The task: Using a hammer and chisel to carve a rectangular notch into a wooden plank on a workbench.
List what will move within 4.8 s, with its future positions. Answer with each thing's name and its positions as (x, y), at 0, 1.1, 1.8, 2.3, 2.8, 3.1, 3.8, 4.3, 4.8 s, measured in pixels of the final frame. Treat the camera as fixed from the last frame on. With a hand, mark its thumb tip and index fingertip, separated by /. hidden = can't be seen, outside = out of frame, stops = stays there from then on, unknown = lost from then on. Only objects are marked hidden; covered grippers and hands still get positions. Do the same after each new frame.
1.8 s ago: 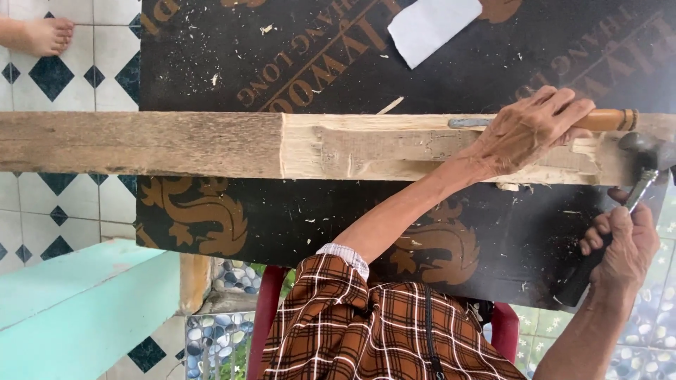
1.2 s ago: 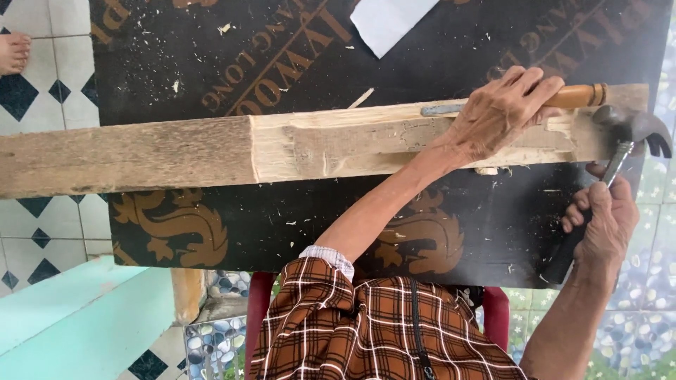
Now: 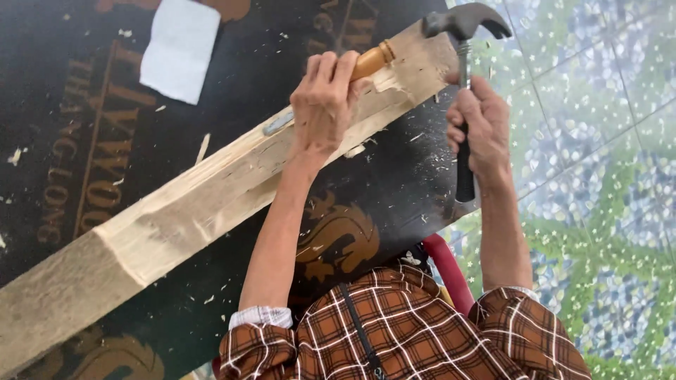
black-handled claw hammer: (465, 79) (452, 86) (453, 91) (475, 71) (470, 67) (494, 52) (483, 57) (439, 81) (459, 67)
left hand: (372, 79)/(353, 61) (372, 68)/(356, 61) (372, 73)/(351, 62) (366, 68)/(348, 64) (367, 74)/(346, 65) (359, 71)/(346, 61) (363, 73)/(341, 59) (352, 71)/(340, 58) (350, 69)/(338, 59)
right hand: (459, 92)/(447, 80) (446, 104)/(434, 95) (451, 104)/(437, 102) (474, 76)/(457, 72) (459, 72)/(449, 62) (489, 58)/(475, 56) (476, 59)/(464, 62) (435, 94)/(421, 92) (450, 71)/(439, 75)

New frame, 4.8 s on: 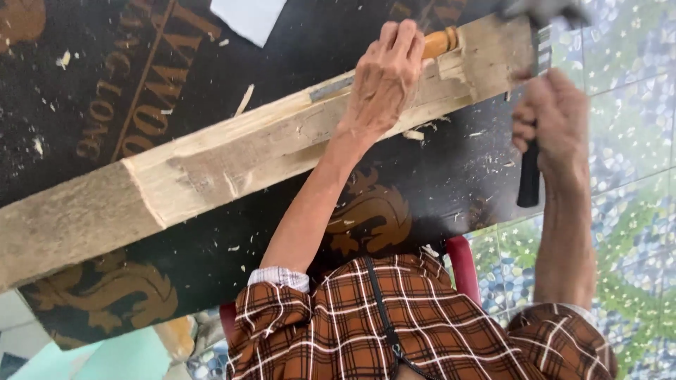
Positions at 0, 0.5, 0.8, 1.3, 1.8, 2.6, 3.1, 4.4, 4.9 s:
wooden-handled chisel: (432, 44) (431, 46) (439, 44) (451, 60) (438, 50) (486, 99) (466, 70) (459, 68) (455, 66)
black-handled claw hammer: (542, 72) (514, 73) (514, 81) (506, 106) (504, 117) stops
left hand: (420, 50)/(413, 37) (414, 49)/(410, 41) (416, 47)/(419, 46) (426, 66)/(439, 54) (422, 55)/(417, 49) (461, 91)/(479, 83) (453, 76)/(455, 51) (450, 75)/(449, 54) (452, 79)/(447, 53)
right hand: (531, 75)/(516, 76) (506, 86)/(493, 74) (503, 95)/(507, 69) (494, 118)/(514, 83) stops

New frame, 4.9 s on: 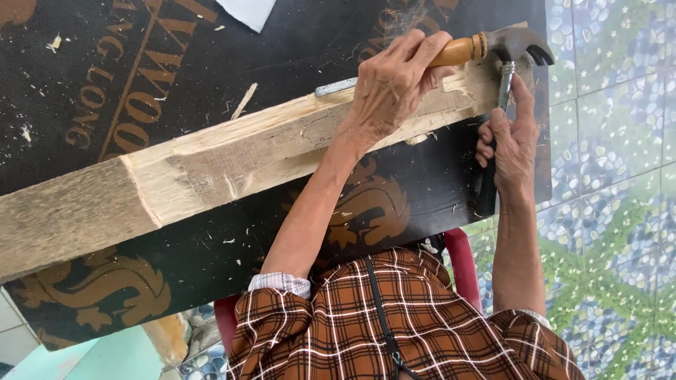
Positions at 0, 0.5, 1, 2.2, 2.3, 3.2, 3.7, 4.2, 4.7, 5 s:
wooden-handled chisel: (454, 52) (457, 56) (457, 55) (450, 47) (447, 48) (441, 49) (439, 49) (438, 50) stops
black-handled claw hammer: (503, 101) (502, 103) (502, 104) (524, 100) (520, 99) (520, 101) (508, 108) (513, 106) (519, 96) (515, 100)
left hand: (451, 65)/(446, 39) (453, 70)/(446, 39) (454, 68)/(447, 40) (456, 62)/(436, 39) (452, 59)/(432, 42) (443, 58)/(425, 45) (438, 62)/(424, 44) (435, 61)/(424, 43) (429, 61)/(419, 46) (430, 62)/(416, 47)
right hand: (495, 108)/(512, 75) (494, 108)/(513, 75) (496, 107)/(515, 75) (515, 105)/(534, 70) (516, 110)/(523, 74) (519, 108)/(525, 75) (504, 114)/(505, 79) (498, 111)/(520, 73) (513, 101)/(523, 69) (509, 106)/(521, 73)

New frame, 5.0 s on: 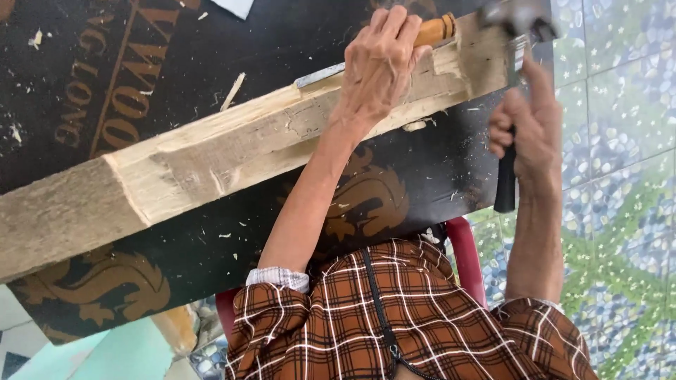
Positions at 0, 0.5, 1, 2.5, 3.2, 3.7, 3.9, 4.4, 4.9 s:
black-handled claw hammer: (517, 82) (507, 86) (514, 79) (526, 76) (512, 81) (539, 62) (508, 80) (515, 78) (512, 83)
left hand: (427, 45)/(411, 30) (425, 43)/(411, 32) (427, 48)/(410, 29) (428, 31)/(417, 18) (435, 44)/(418, 23) (431, 41)/(414, 33) (436, 46)/(412, 36) (423, 54)/(408, 39) (418, 55)/(407, 36)
right hand: (510, 89)/(523, 53) (502, 92)/(522, 51) (509, 86)/(530, 44) (517, 84)/(537, 46) (505, 93)/(513, 48) (532, 69)/(550, 27) (502, 94)/(504, 48) (501, 104)/(515, 50) (507, 99)/(510, 52)

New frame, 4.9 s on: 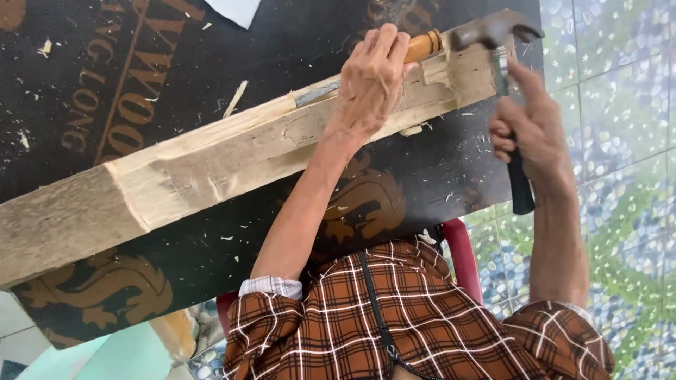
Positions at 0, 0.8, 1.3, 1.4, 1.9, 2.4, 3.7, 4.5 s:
wooden-handled chisel: (417, 47) (416, 51) (412, 51) (410, 50) (411, 50) (416, 48) (424, 59) (429, 61)
black-handled claw hammer: (503, 90) (529, 80) (486, 93) (496, 90) (511, 80) (472, 96) (474, 96) (495, 96)
left hand: (413, 63)/(402, 46) (410, 61)/(403, 48) (405, 64)/(396, 42) (404, 61)/(396, 45) (395, 52)/(398, 46) (417, 52)/(401, 41) (419, 72)/(410, 50) (409, 66)/(411, 47)
right hand: (498, 105)/(501, 60) (526, 80)/(542, 50) (481, 104)/(484, 63) (492, 99)/(493, 64) (505, 85)/(526, 49) (469, 105)/(484, 60) (470, 107)/(485, 63) (490, 102)/(509, 63)

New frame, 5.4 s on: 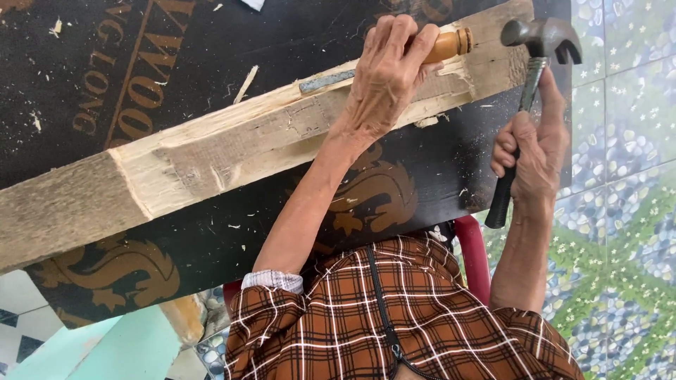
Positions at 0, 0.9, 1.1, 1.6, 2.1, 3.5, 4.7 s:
wooden-handled chisel: (444, 45) (430, 46) (430, 46) (431, 44) (428, 43) (422, 46) (419, 49)
black-handled claw hammer: (527, 100) (532, 88) (504, 99) (532, 85) (500, 102) (489, 106) (530, 87)
left hand: (436, 53)/(430, 29) (428, 62)/(415, 37) (426, 60)/(413, 40) (423, 58)/(413, 38) (420, 58)/(409, 40) (414, 63)/(406, 41) (416, 65)/(407, 46)
right hand: (522, 111)/(548, 70) (527, 96)/(554, 54) (496, 110)/(512, 64) (524, 96)/(553, 57) (494, 111)/(508, 68) (483, 115)/(497, 73) (518, 99)/(554, 61)

